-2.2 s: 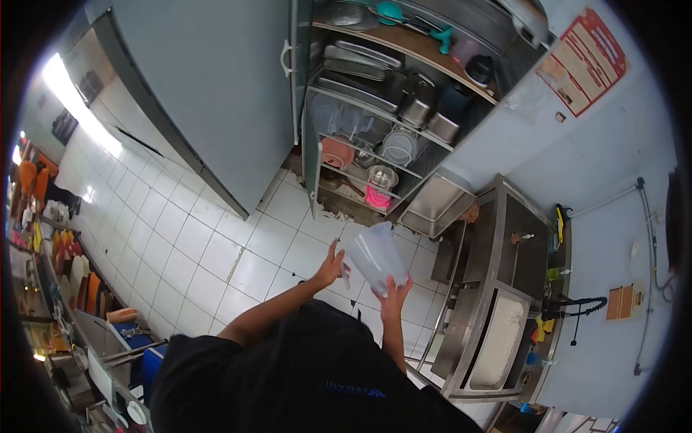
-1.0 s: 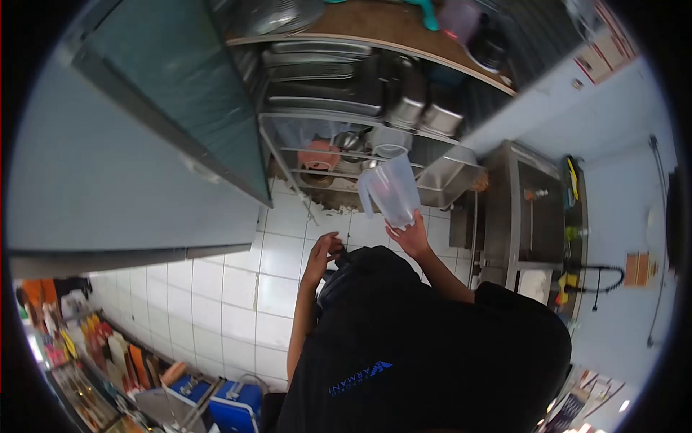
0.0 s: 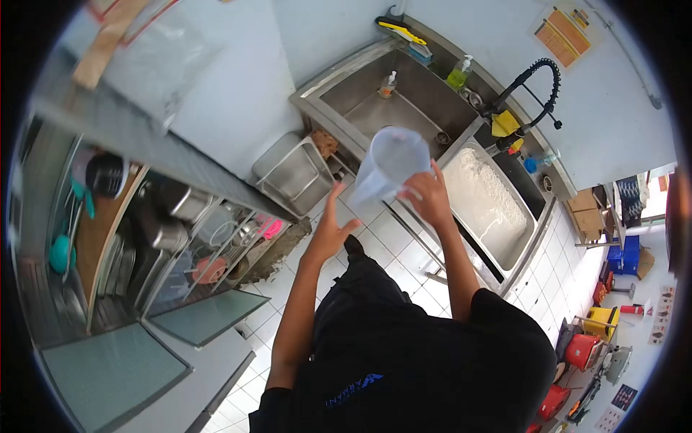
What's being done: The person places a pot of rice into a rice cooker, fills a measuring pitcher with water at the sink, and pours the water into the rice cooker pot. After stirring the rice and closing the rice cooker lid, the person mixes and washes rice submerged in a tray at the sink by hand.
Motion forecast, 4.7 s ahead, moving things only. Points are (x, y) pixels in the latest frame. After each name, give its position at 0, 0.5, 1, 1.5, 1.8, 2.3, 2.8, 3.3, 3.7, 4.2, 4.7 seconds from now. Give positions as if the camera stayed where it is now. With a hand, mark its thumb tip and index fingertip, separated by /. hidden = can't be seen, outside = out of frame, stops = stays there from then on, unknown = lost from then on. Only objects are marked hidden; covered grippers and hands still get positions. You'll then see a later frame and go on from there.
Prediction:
clear plastic measuring pitcher: (391, 165) (419, 142) (423, 142) (423, 142) (423, 142) (421, 143) (428, 145) (432, 139) hidden hidden hidden
black spring-neck spray faucet: (546, 97) (546, 97) (546, 97) (505, 84) (490, 71) (500, 77) (500, 77) hidden hidden hidden hidden
left hand: (354, 216)/(343, 192) (309, 320)/(308, 319) (300, 283)/(300, 280) (307, 300)/(303, 295) (306, 302)/(299, 296) (304, 302)/(306, 300) (317, 324)/(313, 321) (329, 325)/(329, 321) (380, 367)/(376, 363) (487, 403)/(479, 402) (528, 344)/(524, 341)
right hand: (403, 193)/(408, 187) (411, 152)/(410, 150) (479, 131)/(487, 129) (506, 74)/(503, 79) (482, 65)/(483, 69) (408, 140)/(410, 143) (413, 169)/(414, 166) (418, 142)/(413, 140) (288, 243)/(281, 241) (393, 396)/(391, 393) (478, 402)/(475, 401)

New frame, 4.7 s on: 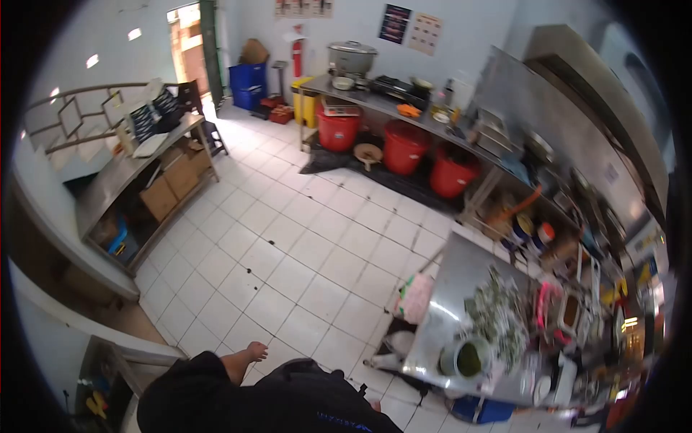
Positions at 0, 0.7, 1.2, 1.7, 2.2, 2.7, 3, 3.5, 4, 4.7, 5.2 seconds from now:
round steel rice cooker lid with black handle: (353, 48) (353, 48) (353, 48) (353, 48) (351, 47) (359, 46) (368, 26) (322, 28) (319, 62) stops
left hand: (268, 345)/(268, 347) (264, 262)/(267, 266) (270, 158)/(271, 160) (254, 148)/(255, 152) (255, 90)/(256, 91) (263, 97)/(263, 100) (263, 91)/(263, 94) (284, 61)/(285, 62) (267, 85)/(267, 87) stops
right hand: (365, 397)/(367, 395) (388, 255)/(386, 257) (344, 160)/(344, 162) (319, 56)/(319, 56) (355, 39)/(356, 42) (365, 34)/(365, 37) (374, 9)/(373, 10) (323, 24)/(320, 28) (319, 58)/(316, 61) (320, 59)/(318, 62) (322, 61)/(322, 63)

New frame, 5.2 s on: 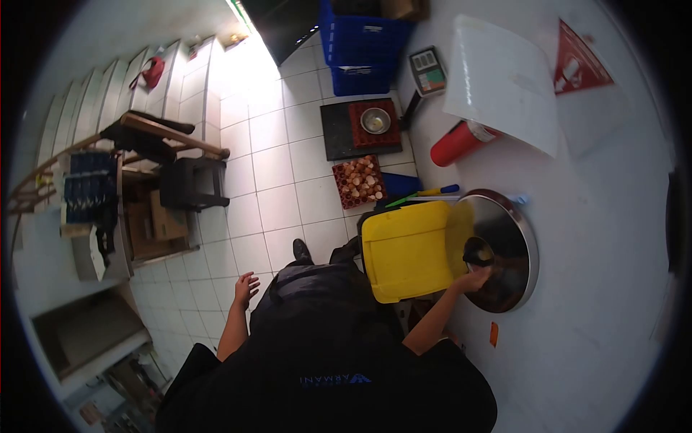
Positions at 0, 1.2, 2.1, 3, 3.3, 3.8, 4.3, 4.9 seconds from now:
left hand: (249, 276)/(252, 273) (178, 342)/(178, 338) (211, 411)/(212, 407) (193, 427)/(195, 426) (179, 432)/(180, 431) outside (165, 431)/(164, 429) (119, 400)/(120, 399)
right hand: (486, 269)/(485, 265) (182, 263)/(188, 263) (151, 350)/(154, 348) (146, 411)/(147, 412) (134, 408)/(134, 409) (133, 387)/(135, 385) (126, 382)/(127, 383) (125, 378)/(127, 377)

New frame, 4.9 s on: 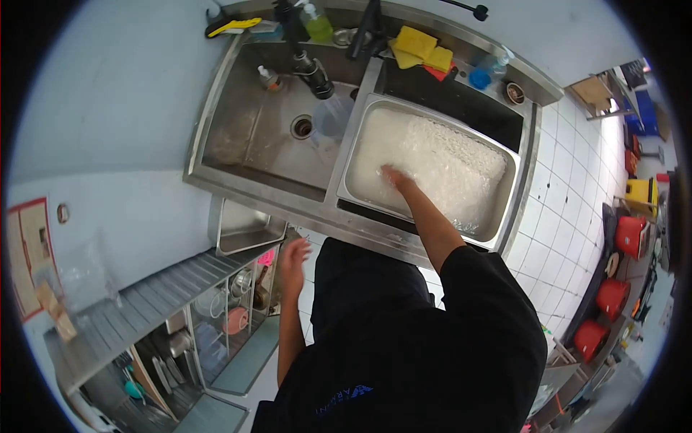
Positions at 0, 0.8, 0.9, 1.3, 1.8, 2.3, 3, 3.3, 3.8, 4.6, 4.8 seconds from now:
left hand: (302, 248)/(304, 241) (362, 213)/(369, 201) (361, 215)/(369, 202) stops
right hand: (382, 170)/(381, 171) (437, 173)/(452, 176) (442, 178)/(457, 182) (426, 189)/(425, 190) (418, 155)/(406, 150) (447, 146)/(438, 139) (433, 202)/(436, 197) (422, 191)/(422, 182) (484, 162)/(498, 156) (421, 157)/(425, 157) (416, 173)/(417, 163)

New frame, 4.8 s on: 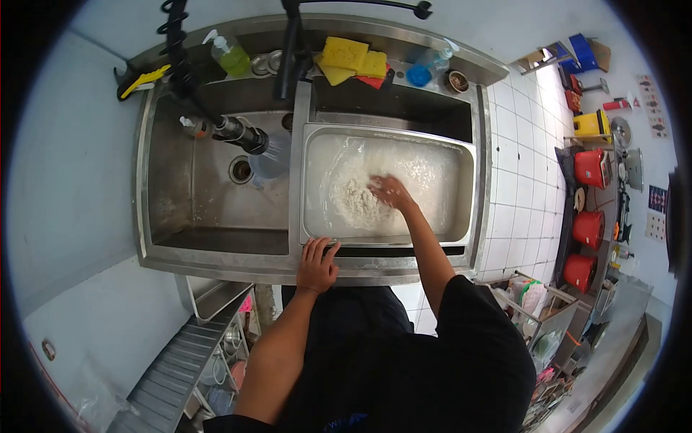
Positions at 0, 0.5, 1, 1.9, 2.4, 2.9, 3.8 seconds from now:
right hand: (372, 192)/(370, 181) (398, 168)/(407, 157) (352, 151)/(347, 151) (355, 172)/(359, 157) (424, 166)/(434, 162) (445, 204)/(432, 192) (381, 180)/(360, 184)

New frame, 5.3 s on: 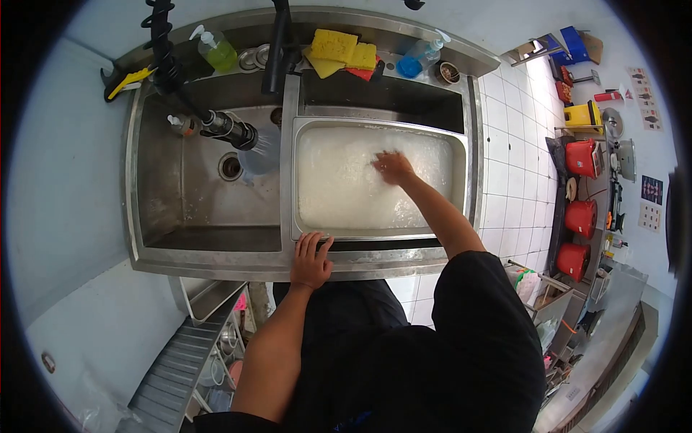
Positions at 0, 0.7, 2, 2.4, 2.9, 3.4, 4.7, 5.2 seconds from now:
right hand: (382, 178)/(374, 167) (415, 177)/(425, 176) (329, 161)/(324, 161) (331, 179)/(317, 170) (374, 155)/(356, 150) (428, 163)/(421, 149) (347, 182)/(332, 182) (327, 174)/(323, 168)

